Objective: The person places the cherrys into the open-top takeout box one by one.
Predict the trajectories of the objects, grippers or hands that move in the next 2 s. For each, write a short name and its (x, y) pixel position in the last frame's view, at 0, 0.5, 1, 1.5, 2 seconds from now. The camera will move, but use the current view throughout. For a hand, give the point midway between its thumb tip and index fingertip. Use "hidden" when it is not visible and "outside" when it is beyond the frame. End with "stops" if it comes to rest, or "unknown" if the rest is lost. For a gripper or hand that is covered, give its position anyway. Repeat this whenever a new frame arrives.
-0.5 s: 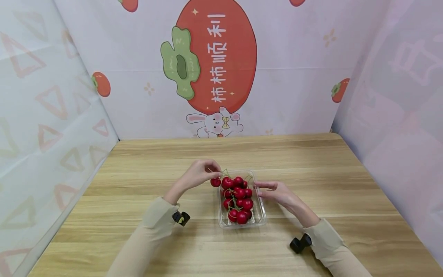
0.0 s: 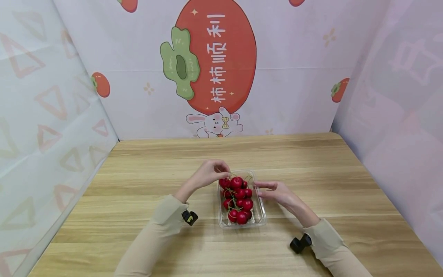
left hand: (230, 175) (235, 176) (238, 178) stops

